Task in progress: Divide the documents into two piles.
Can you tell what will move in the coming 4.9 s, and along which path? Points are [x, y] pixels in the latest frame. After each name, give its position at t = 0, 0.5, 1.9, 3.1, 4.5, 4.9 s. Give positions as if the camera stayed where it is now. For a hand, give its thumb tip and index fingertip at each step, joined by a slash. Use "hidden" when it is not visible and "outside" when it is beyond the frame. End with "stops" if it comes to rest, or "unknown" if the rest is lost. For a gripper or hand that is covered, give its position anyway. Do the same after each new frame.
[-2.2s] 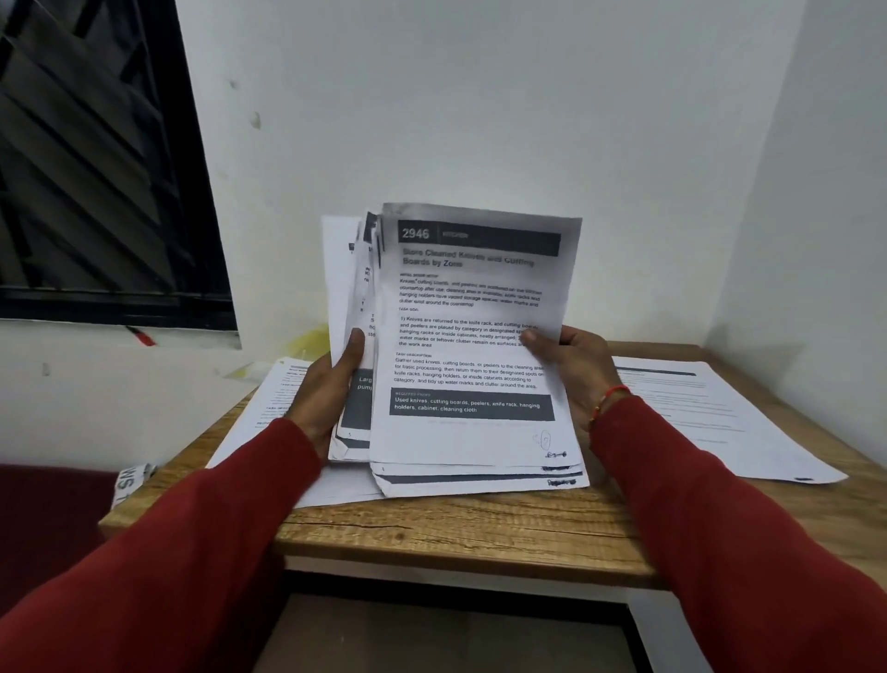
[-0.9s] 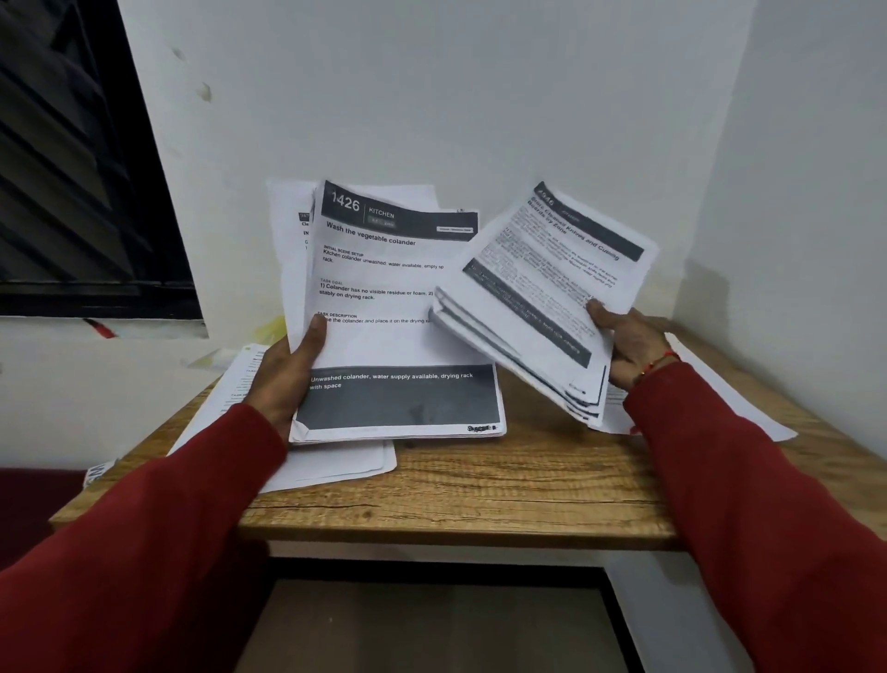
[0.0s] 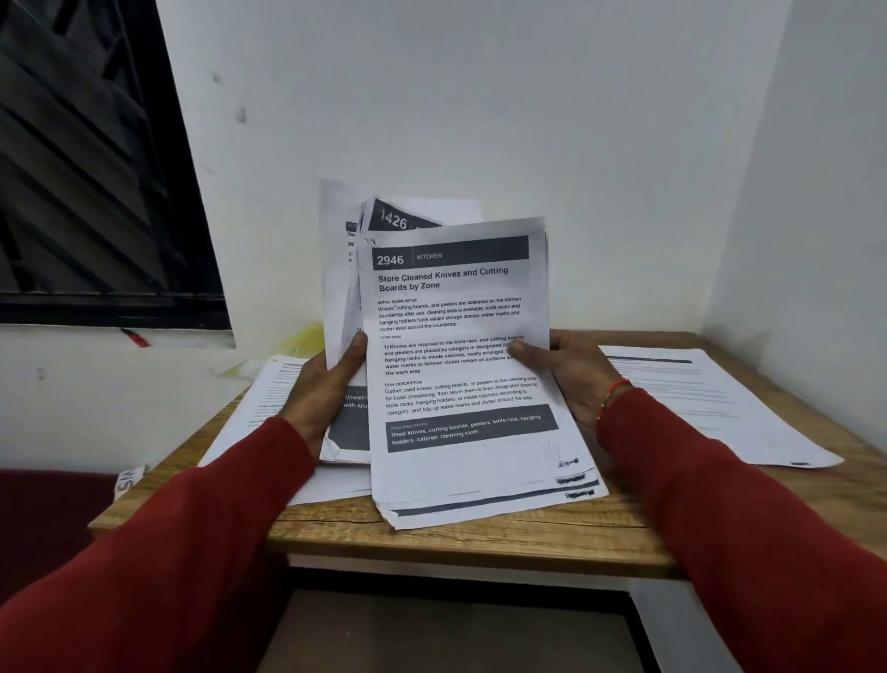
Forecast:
stack of mixed printed documents: [353, 298] [367, 320] [412, 330] [339, 362] [229, 339] [258, 328]
sheaf of papers with thick dark bands: [471, 372] [498, 334] [612, 316] [465, 428] stops
sheaf of papers with light grey headers: hidden hidden [426, 334] [350, 350] [358, 330] [389, 321]
left hand: [365, 333]/[381, 342] [367, 337]/[377, 341] [344, 330]/[352, 331] [278, 347]/[303, 353] [264, 357]/[293, 363] [268, 349]/[301, 357]
right hand: [511, 352]/[505, 348] [539, 333]/[535, 327] [651, 326]/[658, 336] [410, 309]/[422, 312] [427, 327]/[426, 333] [456, 329]/[455, 329]

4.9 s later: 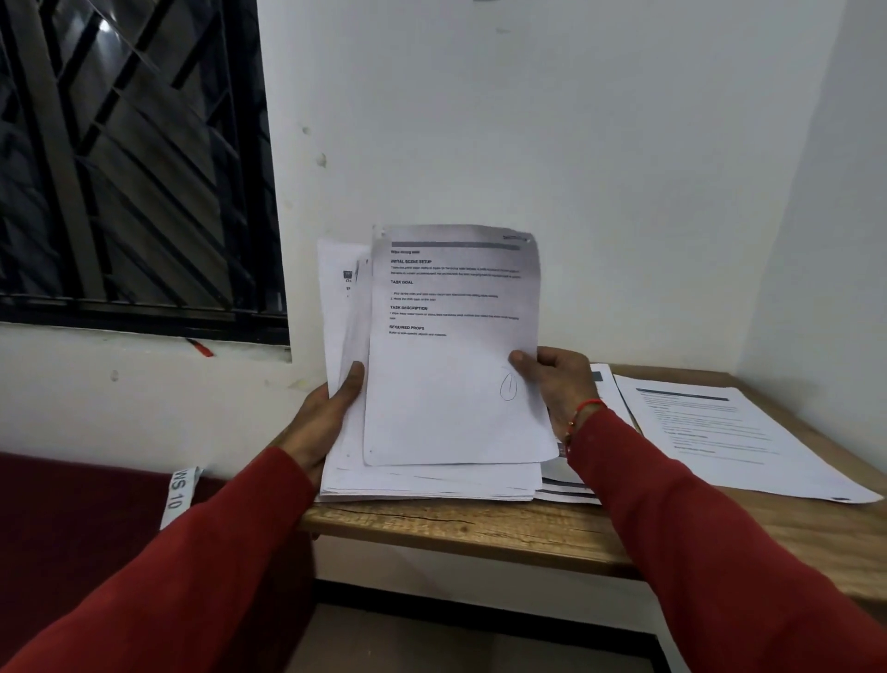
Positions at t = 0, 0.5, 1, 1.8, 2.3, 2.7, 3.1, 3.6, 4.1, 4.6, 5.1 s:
stack of mixed printed documents: [349, 347] [412, 370] [413, 378] [403, 376] [413, 374] [405, 379] [352, 352] [373, 370] [420, 378] [391, 365] [300, 351]
sheaf of papers with light grey headers: [455, 347] [617, 296] [545, 351] [546, 353] [566, 379] [563, 360] [467, 391] [497, 374] [614, 293] [544, 329] [546, 351]
left hand: [359, 365]/[380, 373] [351, 367]/[365, 370] [357, 368]/[371, 373] [355, 367]/[369, 370] [353, 367]/[367, 369] [357, 368]/[372, 371] [362, 367]/[382, 372] [360, 372]/[375, 376] [358, 371]/[375, 376] [336, 363]/[349, 369] [242, 358]/[252, 367]
right hand: [514, 357]/[512, 357] [597, 351]/[592, 347] [516, 372]/[511, 366] [592, 359]/[599, 356] [592, 378]/[593, 378] [535, 363]/[541, 362] [515, 370]/[507, 375] [547, 370]/[550, 357] [605, 349]/[601, 350] [561, 367]/[557, 359] [572, 383]/[574, 374]

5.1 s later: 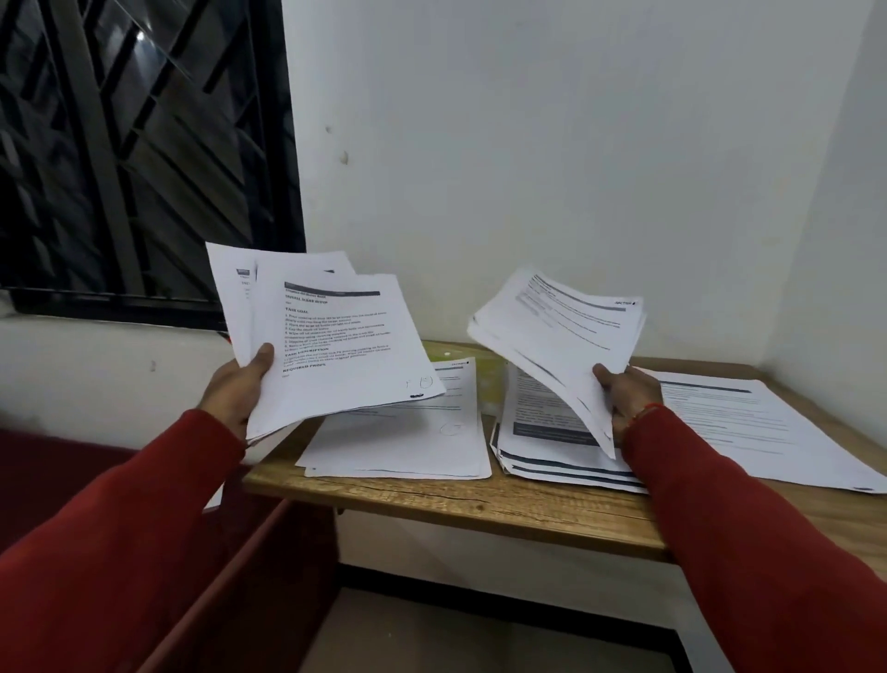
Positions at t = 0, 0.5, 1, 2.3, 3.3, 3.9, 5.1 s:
stack of mixed printed documents: [326, 340] [356, 333] [412, 354] [589, 363] [686, 363] [650, 357] [627, 361]
sheaf of papers with light grey headers: [561, 340] [446, 411] [475, 392] stops
papers with thin dark header bars: [755, 430] [755, 430] [755, 430] [755, 430] [755, 430] [775, 431] [841, 294]
left hand: [273, 346]/[281, 355] [298, 338]/[313, 352] [354, 351]/[370, 360] [551, 361]/[556, 364] [642, 355]/[644, 360] [600, 354]/[600, 360] [591, 355]/[588, 360]
right hand: [588, 373]/[591, 364] [483, 385]/[487, 371] [512, 352]/[503, 352] outside/[846, 351] [748, 369]/[755, 375] [774, 423]/[816, 400] [843, 338]/[837, 345]

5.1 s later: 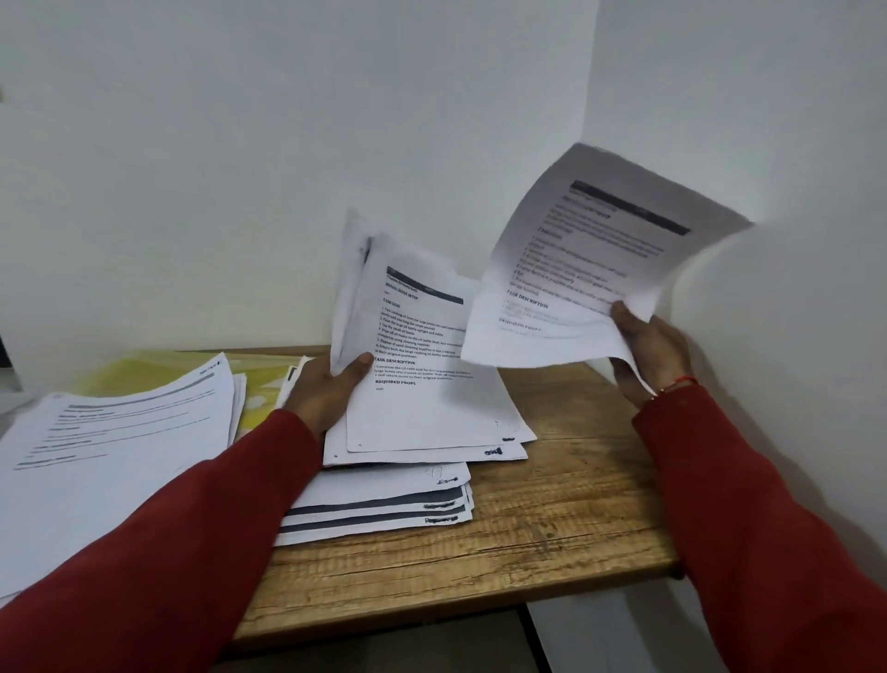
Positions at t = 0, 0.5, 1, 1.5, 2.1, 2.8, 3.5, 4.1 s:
stack of mixed printed documents: [413, 354] [386, 347] [413, 355] [363, 339] [400, 359] [362, 332] [395, 356] [354, 324]
papers with thin dark header bars: [589, 264] [492, 333] [552, 297] [473, 347] [555, 296] [482, 340] [550, 302] [479, 340]
left hand: [370, 353]/[371, 358] [389, 347]/[398, 356] [376, 345]/[382, 352] [383, 348]/[392, 355] [375, 343]/[382, 351] [383, 348]/[393, 353] [373, 344]/[379, 348] [377, 343]/[382, 350]
right hand: [599, 307]/[597, 314] [539, 344]/[541, 343] [581, 326]/[587, 313] [516, 354]/[513, 346] [585, 318]/[601, 304] [522, 351]/[525, 347] [587, 319]/[593, 312] [527, 354]/[520, 344]

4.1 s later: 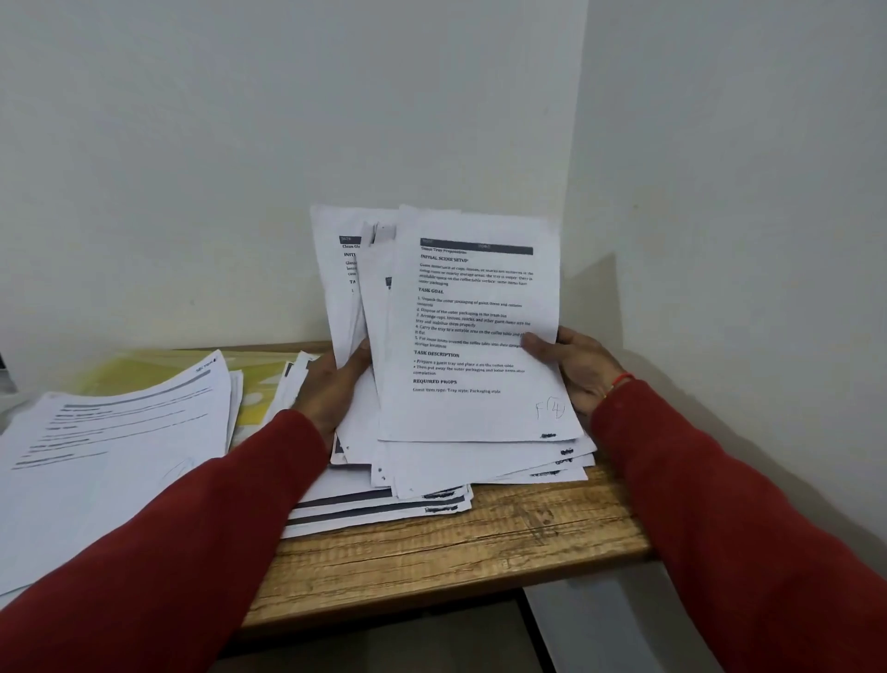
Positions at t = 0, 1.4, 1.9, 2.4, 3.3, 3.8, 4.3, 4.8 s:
stack of mixed printed documents: [349, 319] [386, 325] [384, 328] [308, 308] [341, 313] [323, 327] [349, 316] [336, 309]
papers with thin dark header bars: [474, 333] [568, 265] [561, 285] [516, 374] [517, 370] [559, 280] [481, 322] [463, 343]
left hand: [373, 337]/[378, 345] [349, 330]/[357, 332] [341, 324]/[349, 334] [260, 315]/[256, 326] [290, 319]/[288, 329] [279, 331]/[269, 345] [361, 321]/[376, 331] [364, 330]/[372, 338]
right hand: [521, 347]/[514, 337] [605, 298]/[610, 292] [589, 310]/[594, 304] [556, 376]/[569, 369] [551, 373]/[557, 365] [581, 306]/[582, 300] [521, 343]/[518, 336] [510, 348]/[507, 340]

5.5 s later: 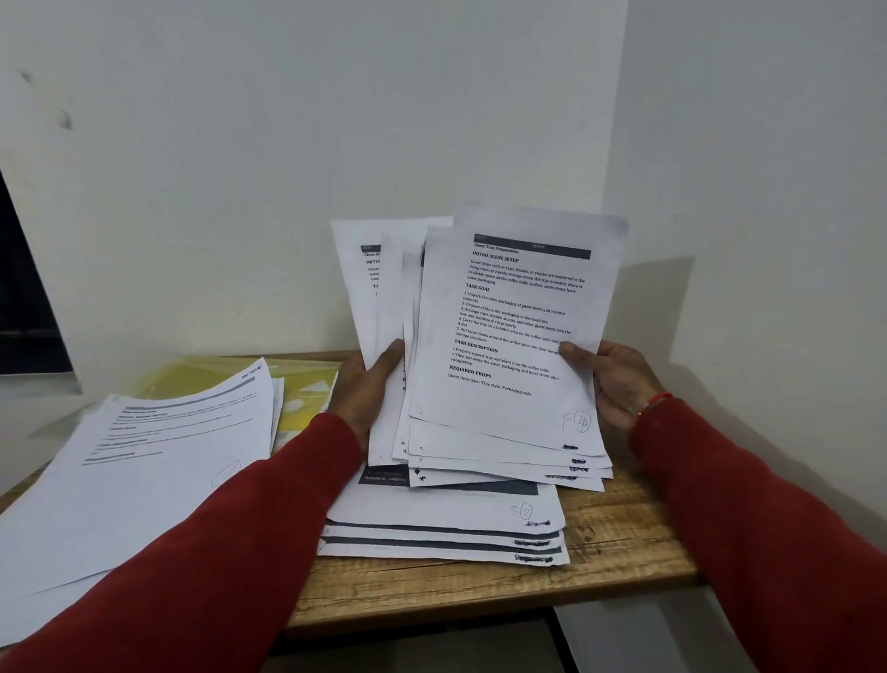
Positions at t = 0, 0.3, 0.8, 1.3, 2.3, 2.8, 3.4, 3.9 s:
stack of mixed printed documents: [381, 326] [384, 324] [445, 366] [402, 351] [393, 360] [277, 375] [273, 351] [429, 367]
papers with thin dark header bars: [513, 340] [514, 345] [612, 300] [559, 344] [579, 391] [460, 398] [517, 406] [637, 494]
few loose printed sheets: hidden hidden [473, 380] [419, 379] [404, 374] [295, 391] [290, 363] [445, 381]
left hand: [401, 339]/[406, 348] [403, 346]/[408, 345] [397, 355]/[397, 357] [393, 351]/[392, 355] [356, 350]/[348, 353] [215, 374]/[212, 377] [206, 354]/[211, 355] [357, 351]/[361, 355]
right hand: [559, 353]/[551, 345] [560, 355]/[554, 348] [605, 331]/[604, 329] [581, 352]/[578, 344] [598, 399]/[590, 389] [525, 394]/[516, 381] [587, 395]/[585, 366] [603, 366]/[628, 350]

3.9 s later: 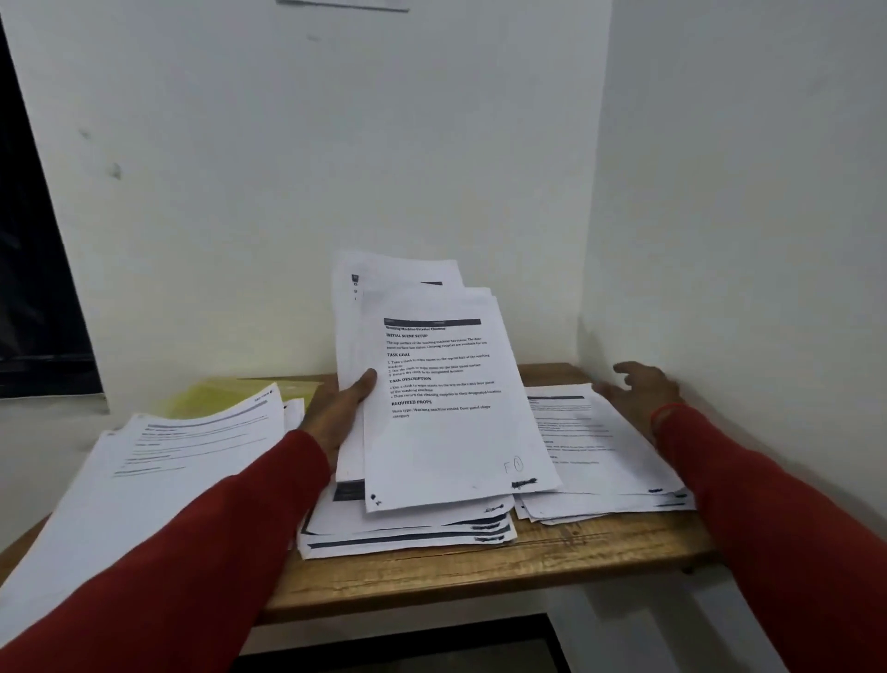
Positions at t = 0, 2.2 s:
stack of mixed printed documents: [437, 386] [425, 357]
left hand: [375, 372]/[377, 376] [401, 387]/[404, 386]

